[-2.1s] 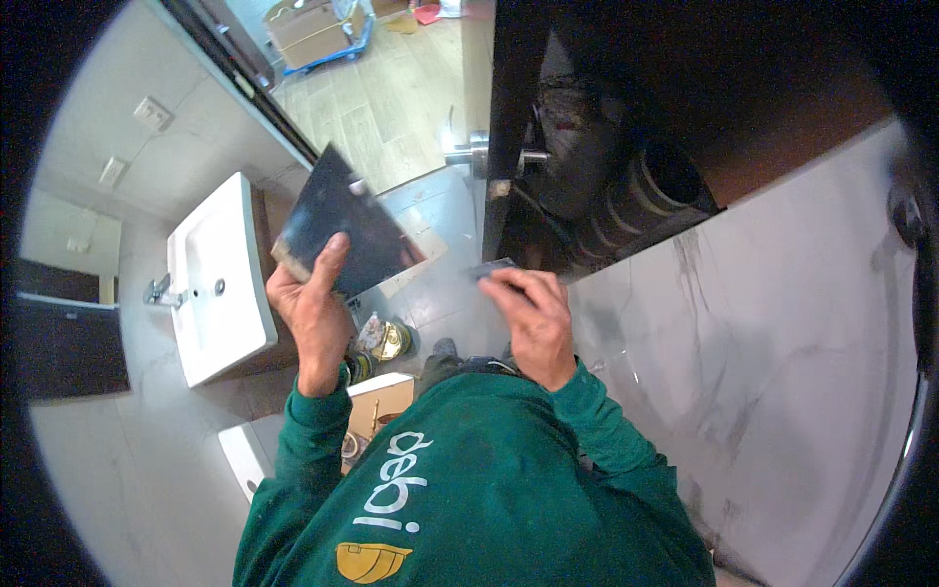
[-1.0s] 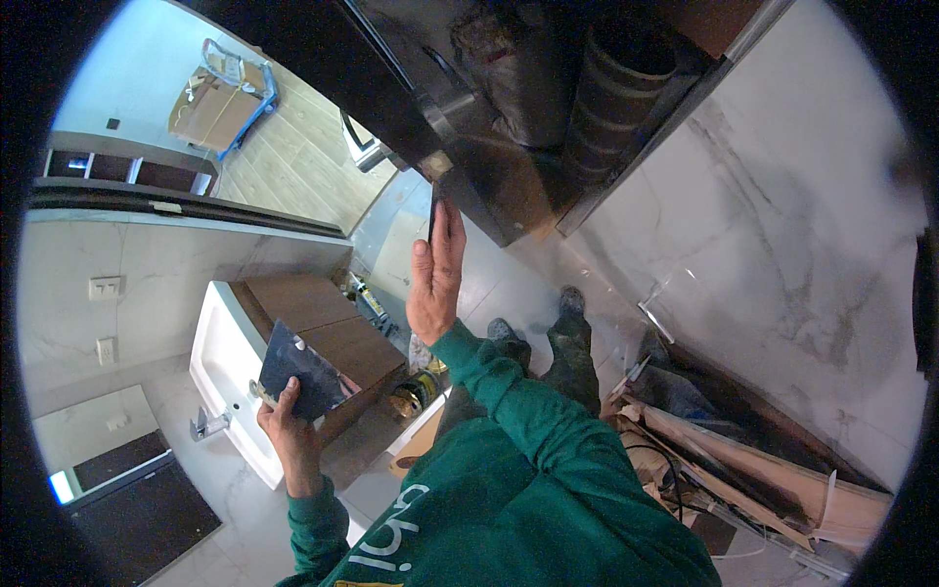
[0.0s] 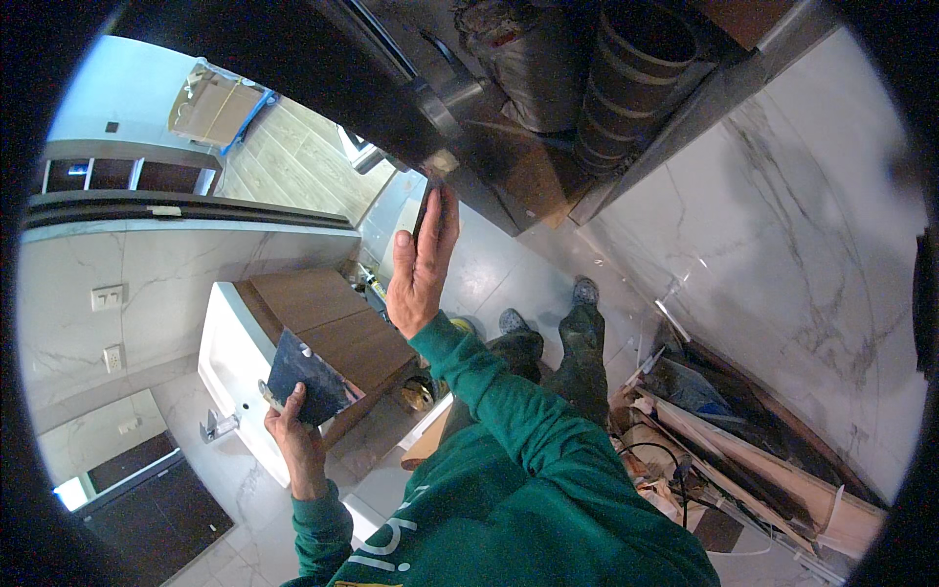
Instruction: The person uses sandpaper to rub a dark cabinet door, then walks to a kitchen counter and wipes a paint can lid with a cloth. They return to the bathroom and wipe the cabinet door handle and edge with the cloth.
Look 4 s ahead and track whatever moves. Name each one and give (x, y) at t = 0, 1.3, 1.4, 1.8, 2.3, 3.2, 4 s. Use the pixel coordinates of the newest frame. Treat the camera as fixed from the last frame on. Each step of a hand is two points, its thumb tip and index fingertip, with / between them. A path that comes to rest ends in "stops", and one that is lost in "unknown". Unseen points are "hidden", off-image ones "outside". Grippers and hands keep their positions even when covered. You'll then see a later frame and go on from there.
left hand: (298, 385)/(296, 379) (304, 385)/(305, 380) (304, 385)/(305, 380) (304, 384)/(306, 379) (310, 381)/(312, 377) stops
right hand: (403, 233)/(437, 188) (386, 230)/(431, 188) (382, 227)/(430, 186) (378, 245)/(420, 202) (407, 234)/(434, 195) (401, 246)/(434, 202) (385, 232)/(427, 192)

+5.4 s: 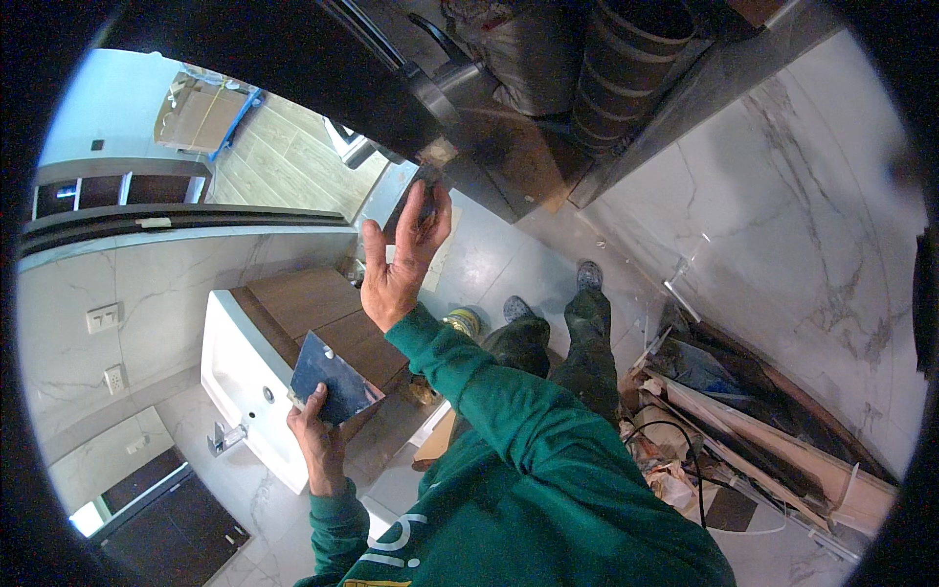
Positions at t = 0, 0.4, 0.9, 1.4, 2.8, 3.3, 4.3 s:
shiny blue steel scraper: (332, 382) (333, 381) (336, 374) (334, 373) (341, 365) stops
dull gray steel scraper: (412, 205) (411, 218) (425, 217) (401, 211) (430, 214) (429, 212) (418, 213)
left hand: (319, 387)/(321, 383) (320, 386)/(322, 381) (323, 379)/(326, 376) (323, 377)/(327, 375) (327, 371)/(328, 368) stops
right hand: (368, 223)/(420, 181) (365, 242)/(404, 197) (406, 237)/(434, 199) (371, 235)/(408, 191) (389, 245)/(421, 198) (388, 238)/(422, 193) (397, 242)/(422, 199)

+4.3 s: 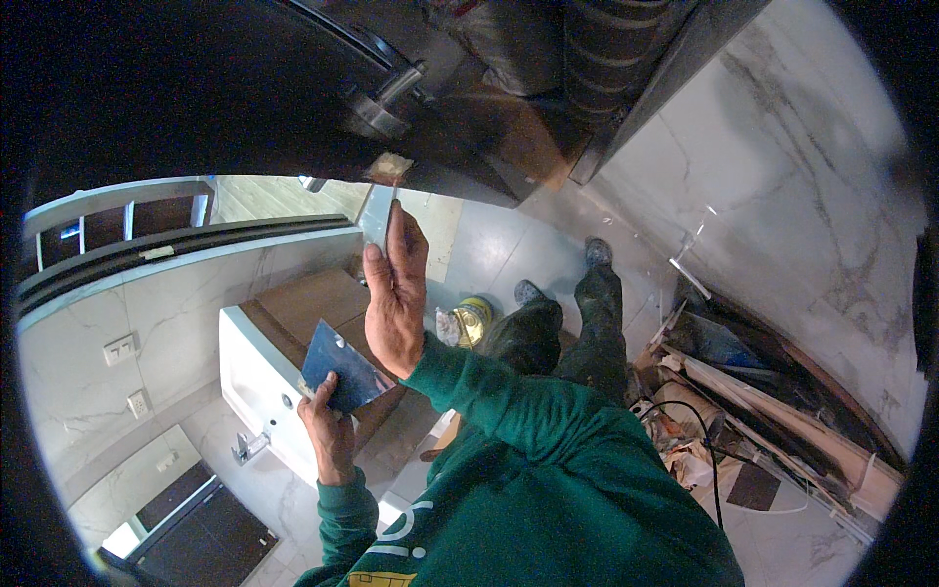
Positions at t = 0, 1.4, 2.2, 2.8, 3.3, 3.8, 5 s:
shiny blue steel scraper: (345, 370) (341, 367) (315, 357) (315, 405) (317, 446) (303, 431) (323, 435)
dull gray steel scraper: (392, 220) (395, 226) (460, 316) (392, 413) (412, 414) (436, 365) (446, 347)
left hand: (329, 376)/(331, 374) (326, 372)/(330, 370) (303, 369)/(306, 350) (313, 417)/(305, 399) (322, 453)/(311, 437) (300, 443)/(296, 419) (342, 452)/(321, 425)
right hand: (373, 253)/(395, 205) (380, 257)/(400, 213) (500, 304)/(469, 266) (399, 412)/(355, 354) (432, 417)/(391, 393) (395, 346)/(381, 377) (398, 384)/(391, 388)

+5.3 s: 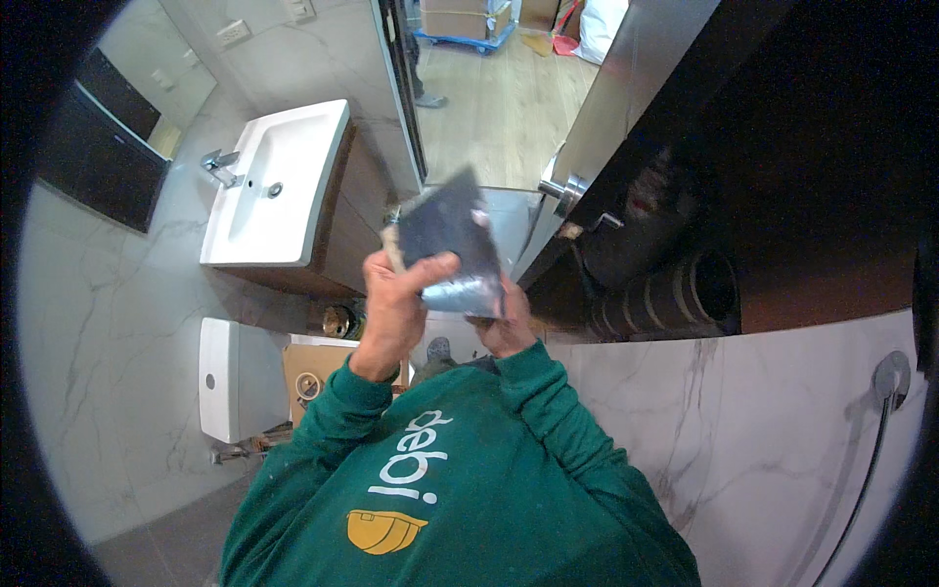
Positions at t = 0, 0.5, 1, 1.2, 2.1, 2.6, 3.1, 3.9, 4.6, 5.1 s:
shiny blue steel scraper: (452, 245) (444, 239) (436, 214) (415, 200) (441, 207) (451, 203) (443, 194) (440, 198) (441, 196) (455, 202)
dull gray steel scraper: (534, 281) (563, 260) (491, 298) (514, 288) (512, 250) (518, 243) (540, 251) (529, 239) (534, 253) (537, 240)
left hand: (439, 256)/(439, 238) (428, 237)/(435, 233) (433, 217)/(430, 203) (407, 201)/(412, 190) (473, 234)/(475, 216) (479, 239)/(467, 198) (424, 194)/(436, 185) (459, 222)/(456, 209) (448, 208)/(440, 182) (475, 230)/(466, 195)
right hand: (497, 262)/(479, 258) (570, 266)/(583, 245) (503, 295)/(491, 283) (533, 277)/(519, 266) (537, 238)/(531, 234) (541, 229)/(536, 231) (575, 240)/(564, 227) (557, 227)/(553, 225) (564, 242)/(561, 232) (558, 226)/(560, 221)

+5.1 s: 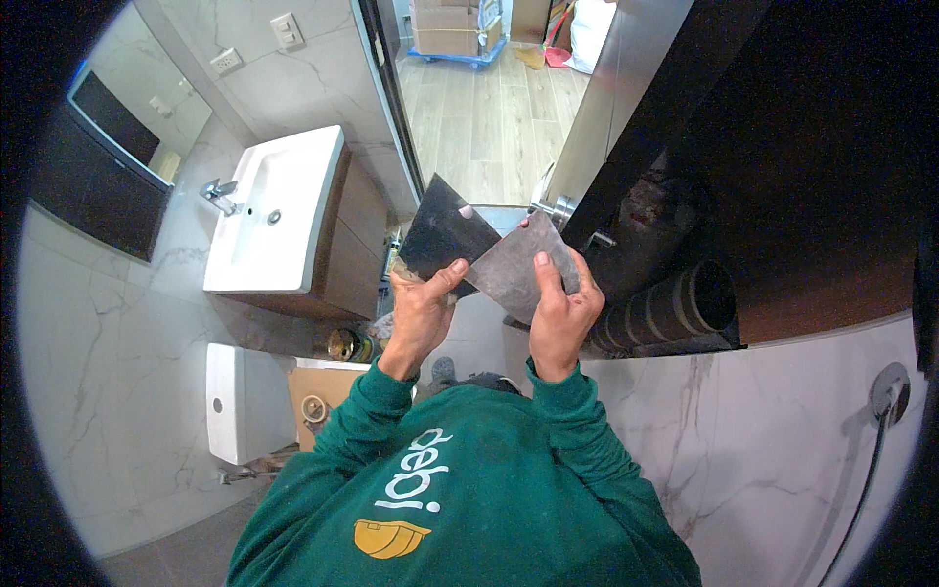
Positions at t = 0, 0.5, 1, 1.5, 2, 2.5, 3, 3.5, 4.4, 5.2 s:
shiny blue steel scraper: (442, 236) (448, 231) (445, 250) (389, 235) (406, 230) (448, 228) (404, 258) (462, 240) (443, 235) (456, 248)
dull gray steel scraper: (524, 269) (512, 271) (513, 257) (546, 282) (440, 309) (469, 275) (546, 253) (563, 273) (548, 317) (541, 307)
left hand: (462, 263)/(452, 229) (450, 251)/(454, 235) (446, 257)/(454, 249) (363, 220)/(392, 232) (423, 248)/(440, 247) (443, 263)/(468, 265) (378, 238)/(399, 236) (452, 236)/(452, 231) (451, 244)/(443, 228) (452, 258)/(447, 245)
right hand: (544, 254)/(547, 248) (534, 257)/(539, 253) (533, 243)/(535, 234) (580, 270)/(569, 254) (468, 284)/(452, 271) (491, 248)/(476, 238) (583, 243)/(572, 221) (585, 282)/(579, 239) (564, 306)/(553, 291) (574, 293)/(559, 283)

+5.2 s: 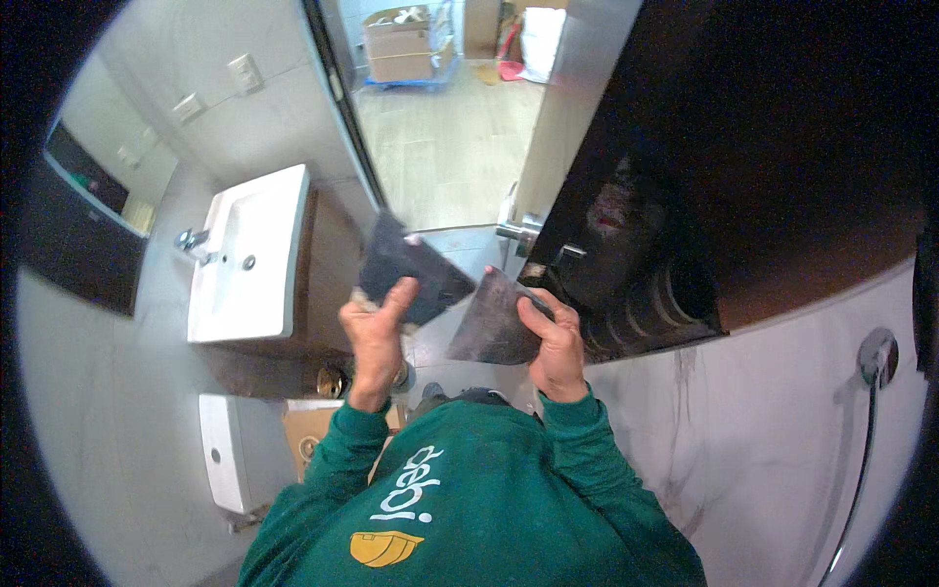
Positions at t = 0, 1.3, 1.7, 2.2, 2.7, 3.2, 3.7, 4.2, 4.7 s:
shiny blue steel scraper: (411, 273) (483, 251) (346, 240) hidden hidden hidden hidden (272, 172) (300, 195)
dull gray steel scraper: (499, 320) (597, 310) (605, 285) hidden hidden hidden (583, 285) (385, 270) (437, 249)
dark brown door with metal handle: (556, 191) (541, 202) (463, 163) (405, 207) (373, 213) (373, 213) (409, 167) (432, 120) (464, 113)
left hand: (408, 284)/(402, 271) (460, 262)/(491, 234) (337, 225)/(345, 221) (323, 247)/(321, 244) (337, 239)/(330, 239) (339, 230)/(327, 231) (317, 184)/(300, 183) (267, 170)/(271, 174) (301, 199)/(298, 196)
right hand: (528, 303)/(514, 294) (611, 314)/(615, 310) (618, 294)/(615, 290) (645, 245)/(641, 243) (664, 223)/(658, 223) (656, 233)/(650, 234) (585, 278)/(580, 283) (396, 275)/(393, 269) (438, 249)/(443, 245)

